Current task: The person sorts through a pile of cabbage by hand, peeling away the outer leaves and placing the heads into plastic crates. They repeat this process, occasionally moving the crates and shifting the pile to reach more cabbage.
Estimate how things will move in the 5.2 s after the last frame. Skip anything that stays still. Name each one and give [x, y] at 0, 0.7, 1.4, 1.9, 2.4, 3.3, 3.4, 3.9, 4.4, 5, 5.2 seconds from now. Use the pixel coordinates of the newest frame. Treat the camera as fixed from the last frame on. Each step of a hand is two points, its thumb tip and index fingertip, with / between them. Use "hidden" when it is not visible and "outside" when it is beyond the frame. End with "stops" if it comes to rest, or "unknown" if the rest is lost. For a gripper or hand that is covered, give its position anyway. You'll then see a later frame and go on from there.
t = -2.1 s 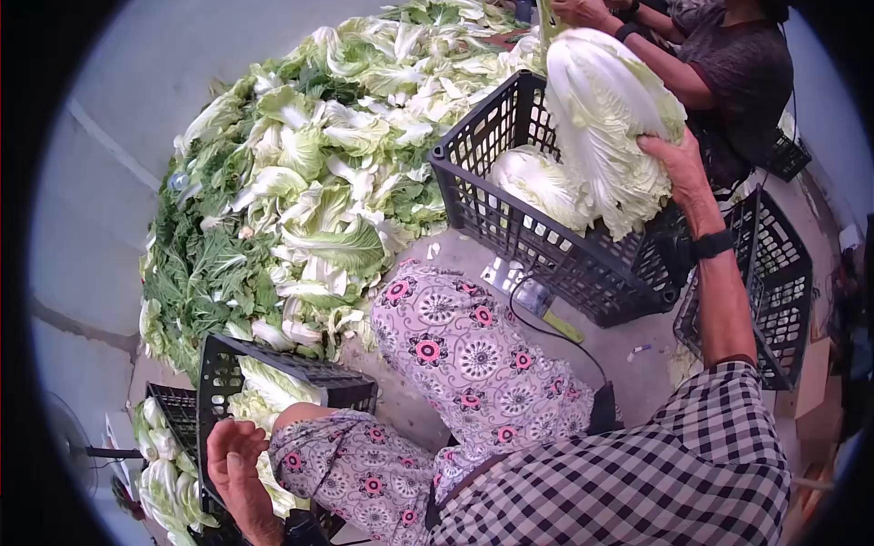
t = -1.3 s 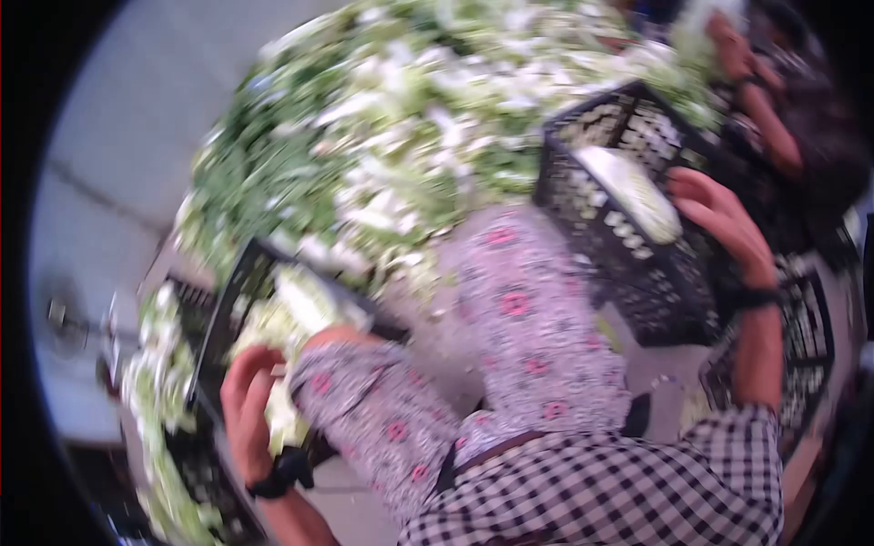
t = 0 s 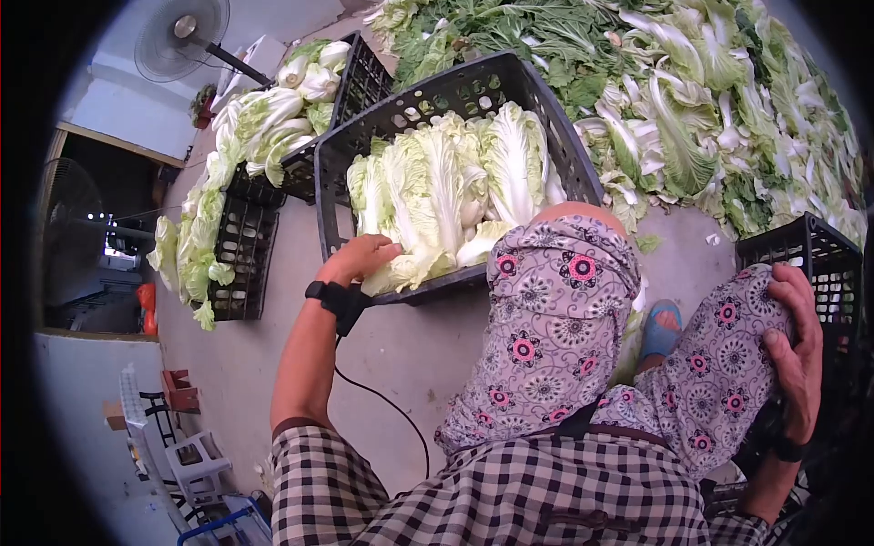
large pale napa cabbage: [434, 188] [434, 188] [444, 168] [405, 174] [422, 137] [770, 103] hidden hidden hidden [808, 317] [807, 318]
left hand: [403, 254]/[391, 249] [451, 225]/[465, 201] [454, 227]/[458, 220] [430, 227]/[442, 213] [390, 143]/[367, 111] [551, 143]/[579, 81] [570, 117]/[563, 63] [751, 197]/[724, 142] [698, 200]/[673, 171] [678, 230]/[647, 194] [569, 203]/[563, 180]
right hand: [768, 340]/[775, 290] [768, 337]/[778, 294] [782, 344]/[792, 309] [785, 345]/[793, 313] [775, 333]/[783, 297] [789, 345]/[850, 150] unknown

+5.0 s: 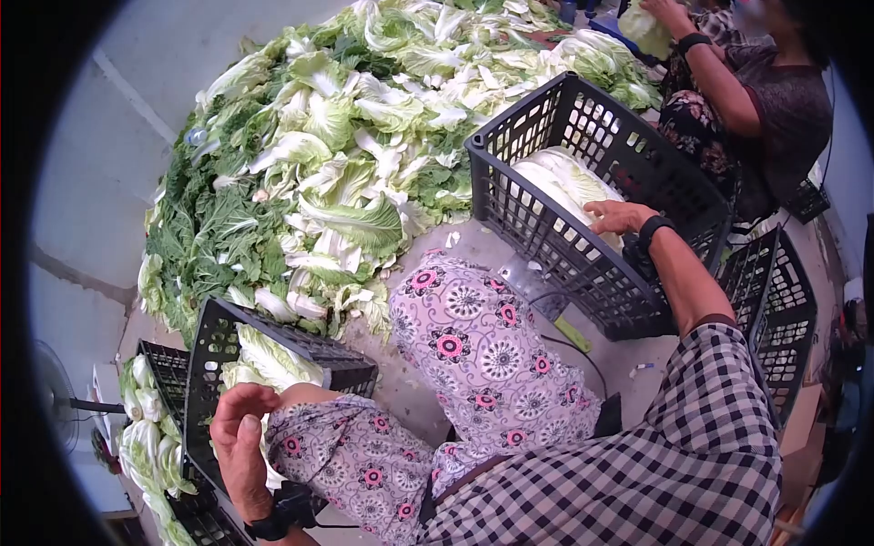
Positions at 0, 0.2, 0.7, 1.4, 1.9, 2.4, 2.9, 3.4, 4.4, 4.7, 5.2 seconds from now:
green-tipped napa cabbage: hidden hidden [238, 455] [249, 434] [193, 439] [325, 398] [220, 373] [292, 304] [573, 195] stops
left hand: [252, 420]/[257, 390] [244, 431]/[243, 411] [266, 451]/[263, 444] [270, 456]/[236, 450] [207, 479]/[186, 457] [263, 443]/[270, 399] [277, 391]/[253, 367] [278, 454]/[226, 345] [297, 464]/[288, 454] [295, 460]/[287, 450] [294, 452]/[288, 440]
right hand: [591, 232]/[589, 206] [599, 193]/[592, 170] [420, 302]/[423, 240] [388, 359]/[379, 308] [404, 353]/[338, 287] [373, 421]/[291, 381] [303, 444]/[190, 280] [366, 346]/[316, 223] [584, 204]/[587, 179] [618, 195]/[610, 173] [588, 366]/[566, 317]

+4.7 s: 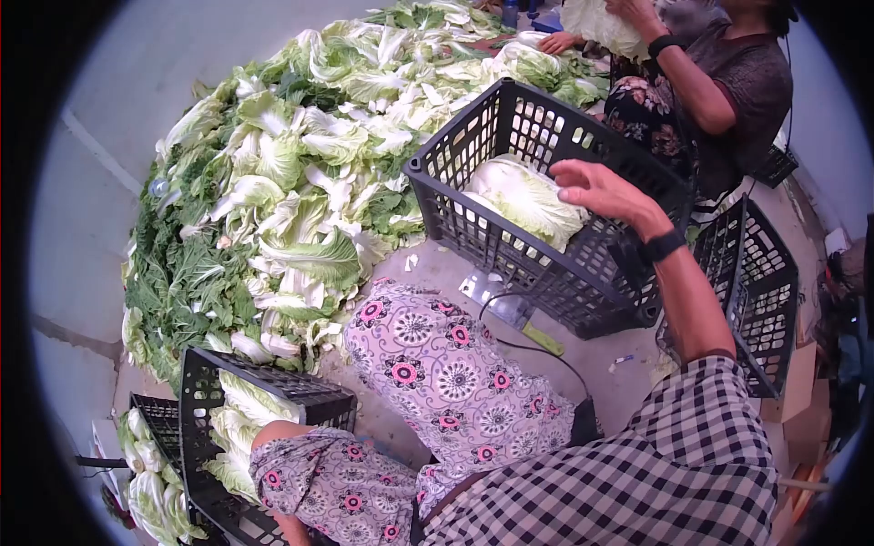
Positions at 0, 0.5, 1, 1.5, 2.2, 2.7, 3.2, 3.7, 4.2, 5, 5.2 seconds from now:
white napa cabbage: [236, 443] [236, 443] [236, 443] [236, 443] [236, 443] [236, 443] [236, 443] [245, 433] [205, 459] [262, 478] [214, 449]
dark plastic crate with round holes: [257, 444] [255, 446] [253, 448] [255, 460] [253, 446] [245, 462] [237, 461] stops
left hand: [291, 496]/[282, 487] [287, 488]/[281, 477] [286, 485]/[281, 469] [281, 485]/[271, 475] [279, 485]/[282, 483] [283, 487]/[289, 487] [238, 462]/[243, 461] [274, 443]/[260, 454] [214, 477]/[225, 460] [215, 466]/[248, 438] [298, 464]/[287, 439]
right hand: [562, 196]/[554, 174] [544, 378]/[516, 331] [465, 401]/[430, 350] [460, 381]/[415, 335] [449, 376]/[410, 341] [444, 371]/[405, 337] [401, 385]/[388, 327] [390, 379]/[397, 318] [380, 368]/[363, 325] [350, 487]/[259, 414] [294, 483]/[235, 365]

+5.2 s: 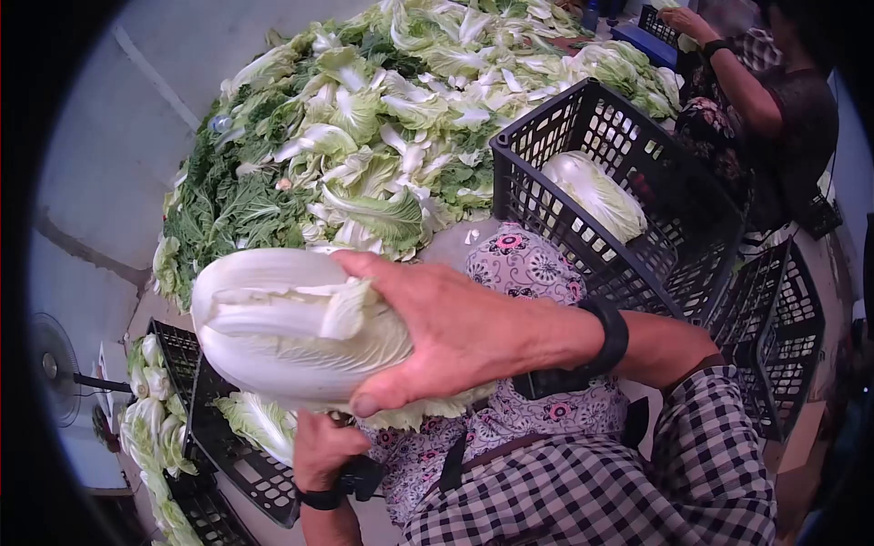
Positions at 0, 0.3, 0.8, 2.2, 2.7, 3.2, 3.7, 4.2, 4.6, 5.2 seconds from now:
white napa cabbage: [311, 332] [317, 336] [622, 116] [587, 191] [641, 163] hidden hidden hidden hidden hidden
napa cabbage with brownish stem end: [286, 348] [286, 348] [286, 348] [286, 348] [286, 348] [286, 348] [286, 348] [281, 349] [276, 356] [251, 351]
dark plastic crate with round holes: [259, 423] [259, 423] [259, 423] [273, 389] [273, 384] [271, 383] [260, 403] stops
left hand: [350, 404]/[341, 374] [363, 389]/[329, 357] [288, 377]/[277, 356] [332, 417]/[326, 408] [339, 413]/[326, 396] [329, 407]/[321, 398] [321, 412]/[319, 402] [299, 357]/[290, 369] [298, 368]/[289, 369] [260, 390]/[261, 379]
right hand: [373, 409]/[334, 260] [408, 419]/[333, 259] [639, 188]/[660, 103] [585, 194]/[580, 177] [516, 360]/[477, 297] [507, 315]/[483, 305] [508, 322]/[474, 283] [485, 316]/[471, 268] [463, 325]/[448, 271] [484, 322]/[461, 277]

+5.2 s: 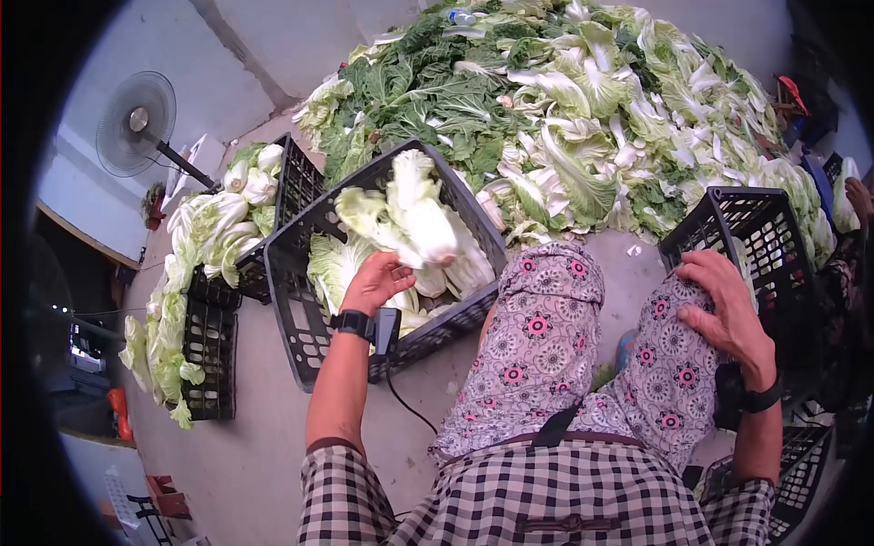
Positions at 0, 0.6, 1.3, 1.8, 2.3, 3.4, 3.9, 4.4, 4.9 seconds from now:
napa cabbage with brownish stem end: [418, 216] [449, 237] [415, 237] [589, 211] [658, 258] [661, 256] [657, 244] [682, 224] [609, 208]
left hand: [396, 254]/[401, 246] [451, 280]/[468, 243] [408, 238]/[384, 211] [588, 246]/[557, 173] [640, 287]/[640, 223] [631, 296]/[641, 206] [670, 281]/[643, 172] [706, 225]/[638, 148] [583, 191]/[544, 123]
right hand: [685, 316]/[689, 274] [695, 321]/[702, 283] [695, 316]/[700, 281] [716, 315]/[731, 238] [701, 294]/[716, 221] [715, 275]/[715, 187] [697, 257]/[712, 182] [709, 260]/[732, 191] [711, 244]/[727, 179]

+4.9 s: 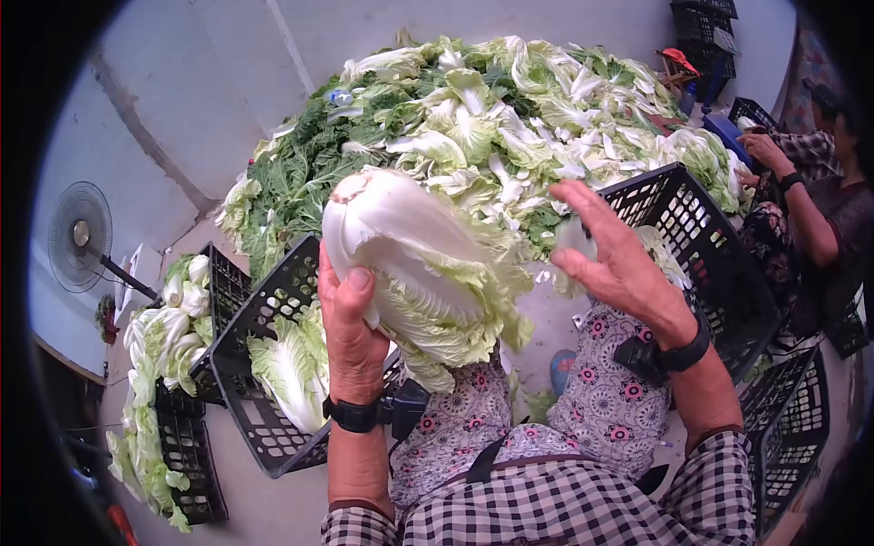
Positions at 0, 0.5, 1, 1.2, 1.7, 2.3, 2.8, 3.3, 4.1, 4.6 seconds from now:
napa cabbage with brownish stem end: [417, 270] [423, 271] [469, 290] [486, 291] [486, 320] [309, 343] [340, 330] [457, 288] [723, 269] [654, 263]
broad pale cabbage leaf: hidden [551, 308] [545, 335] stops
long pale cabbage leaf: hidden hidden hidden hidden [547, 295] [619, 245] [573, 226] [561, 247] [539, 281] [539, 281]
left hand: [365, 272]/[360, 211] [351, 266]/[367, 219] [440, 283]/[426, 225] [472, 293]/[440, 229] [477, 325]/[458, 242] [243, 342]/[252, 286] [262, 330]/[275, 286] [368, 285]/[391, 242] [391, 288]/[397, 272] [324, 289]/[327, 283]
right hand: [563, 256]/[561, 186] [559, 285]/[537, 263] [538, 297]/[523, 258] [526, 312]/[529, 253] [569, 311]/[546, 240] [627, 197]/[618, 169] [577, 187]/[594, 117] [547, 359]/[518, 242] [729, 284]/[738, 255] [684, 244]/[682, 223]

